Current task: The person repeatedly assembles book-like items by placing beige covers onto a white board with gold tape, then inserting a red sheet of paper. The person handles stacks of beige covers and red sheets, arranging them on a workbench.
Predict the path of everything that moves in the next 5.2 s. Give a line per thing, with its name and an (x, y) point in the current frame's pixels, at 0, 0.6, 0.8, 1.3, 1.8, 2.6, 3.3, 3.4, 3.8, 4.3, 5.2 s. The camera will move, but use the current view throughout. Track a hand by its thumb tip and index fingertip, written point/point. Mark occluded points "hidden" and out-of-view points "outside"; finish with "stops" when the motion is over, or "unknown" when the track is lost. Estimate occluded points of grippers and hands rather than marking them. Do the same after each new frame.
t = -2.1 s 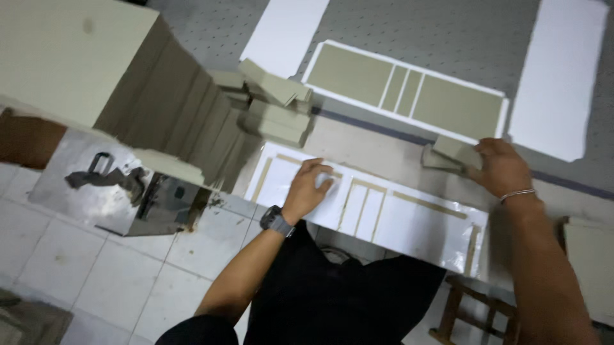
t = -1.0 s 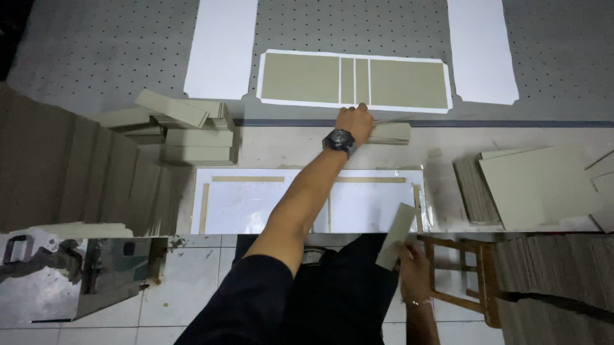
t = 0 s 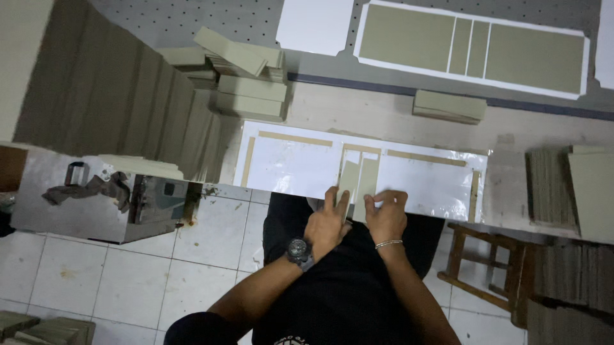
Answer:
narrow beige cardboard strip: (366, 190) (368, 184) (368, 184) (365, 175) stops
narrow beige cardboard strip: (347, 189) (350, 183) (351, 182) (346, 175) stops
large beige cardboard panel: (595, 196) (595, 196) (595, 196) (595, 196) outside (611, 198) outside outside outside (429, 191) (427, 188)
large beige cardboard panel: hidden hidden hidden hidden hidden hidden outside outside (596, 143) (308, 156) (293, 171)
left hand: (348, 227)/(347, 193) (346, 218)/(349, 181) (346, 215)/(350, 178) (388, 201)/(387, 161) (559, 248)/(594, 218) (562, 148)/(543, 132) (579, 236)/(581, 218) (584, 237)/(600, 204) (559, 112)/(575, 127) (269, 179)/(290, 171) (261, 193)/(282, 187)
right hand: (368, 197)/(376, 201) (361, 191)/(368, 167) (361, 190)/(368, 166) (415, 193)/(436, 171) (597, 237)/outside (589, 232)/(590, 217) outside outside outside (416, 212)/(397, 199) (348, 198)/(355, 170)

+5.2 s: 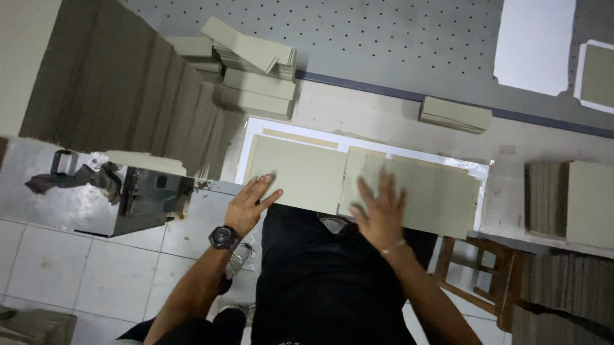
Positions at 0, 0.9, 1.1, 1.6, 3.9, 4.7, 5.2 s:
large beige cardboard panel: (428, 197) (428, 196) (423, 197) (424, 199) (416, 203) stops
red paper sheet with white back: (535, 42) (535, 42) (535, 42) (535, 42) outside (512, 13) (490, 147)
left hand: (262, 196)/(283, 191) (325, 180)/(331, 158) (332, 177)/(338, 158) (332, 169)/(343, 161) (319, 196)/(316, 187) (464, 105)/(500, 60) (390, 112)/(411, 89)
right hand: (350, 205)/(359, 177) (374, 182)/(393, 160) (378, 193)/(393, 173) (403, 187)/(412, 166) outside (489, 98)/(485, 94) (545, 200)/(579, 192)

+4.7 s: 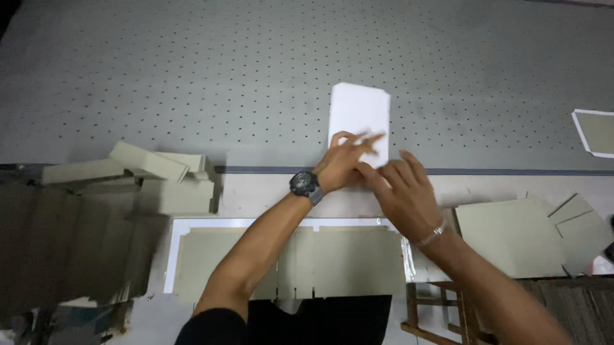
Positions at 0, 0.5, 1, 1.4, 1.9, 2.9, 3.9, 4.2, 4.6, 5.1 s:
red paper sheet with white back: (359, 129) (362, 246) (373, 227) (329, 251) (290, 282) (299, 263) (299, 261) (300, 263) (297, 264) (289, 265)
left hand: (368, 177)/(381, 142) (312, 190)/(323, 171) (258, 195)/(261, 186) (211, 215)/(193, 217) (204, 244)/(185, 243) (200, 242)/(183, 244) (199, 242)/(186, 242) (200, 244)/(185, 243) (197, 243)/(167, 236) (253, 244)/(237, 220)
right hand: (376, 178)/(373, 174) (434, 261)/(453, 251) (533, 207)/(540, 199) (456, 211)/(466, 214) (412, 257)/(417, 247) (391, 250)/(400, 238) (249, 257)/(264, 229) (270, 258)/(285, 233) (362, 255)/(382, 232) (269, 255)/(287, 227)

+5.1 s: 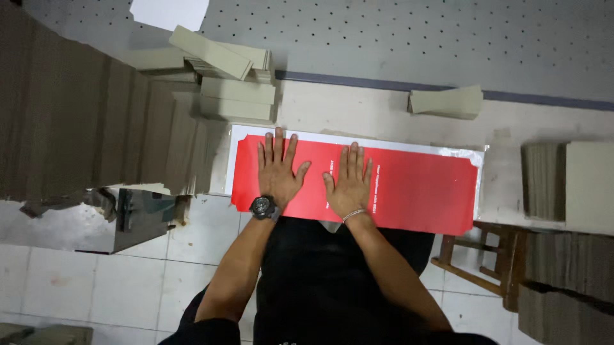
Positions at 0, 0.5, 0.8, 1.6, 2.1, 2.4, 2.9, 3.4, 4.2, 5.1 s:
narrow beige cardboard strip: hidden hidden hidden (474, 48) outside stops
narrow beige cardboard strip: hidden hidden hidden (447, 44) outside stops
large beige cardboard panel: hidden hidden hidden (533, 80) outside stops
large beige cardboard panel: hidden hidden hidden (333, 61) outside stops
red paper sheet with white back: (355, 185) (353, 185) (353, 183) (442, 61) outside stops
narrow beige cardboard strip: hidden hidden (445, 98) (445, 98) (445, 98) (453, 94) (456, 181) (398, 196) (370, 193) (373, 178)
narrow beige cardboard strip: hidden hidden hidden hidden hidden hidden (448, 95) (344, 180) (350, 191) (354, 176)
left hand: (310, 161)/(295, 134) (304, 175)/(295, 146) (264, 204)/(278, 181) (290, 3)/outside (373, 47)/(369, 30) (400, 75)/(398, 63) (428, 102)/(431, 85) (345, 204)/(327, 194) (348, 229)/(354, 185) (404, 206)/(427, 169)
right hand: (323, 175)/(345, 148) (345, 187)/(369, 159) (446, 225)/(450, 200) outside (445, 117)/(444, 86) (462, 106)/(463, 83) (452, 181)/(450, 177) (392, 194)/(407, 187) (360, 194)/(370, 174) (465, 206)/(492, 189)

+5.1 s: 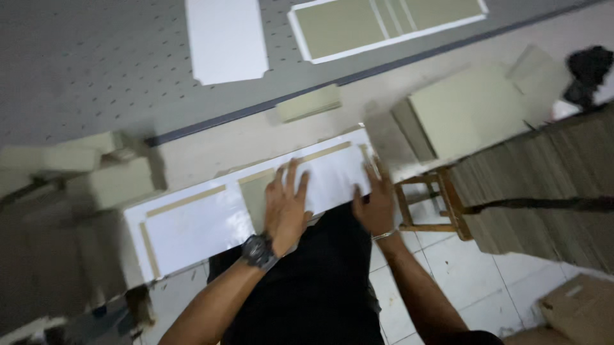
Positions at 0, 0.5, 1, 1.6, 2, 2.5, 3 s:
large beige cardboard panel: (467, 110) (459, 105) (509, 184) (506, 198) (352, 202) (331, 182) (329, 181)
large beige cardboard panel: hidden hidden (471, 102) (463, 111) (251, 151) (198, 241) (200, 238)
left hand: (308, 212)/(306, 173) (428, 141)/(446, 125) (461, 147)/(454, 99) (428, 115)/(458, 104) (221, 193)/(245, 167) (182, 278)/(200, 257) (196, 272)/(205, 253)
right hand: (356, 186)/(366, 163) (464, 142)/(466, 116) (504, 201)/(526, 183) (492, 231)/(510, 217) (349, 229)/(341, 221) (327, 210)/(305, 203) (326, 216)/(299, 204)

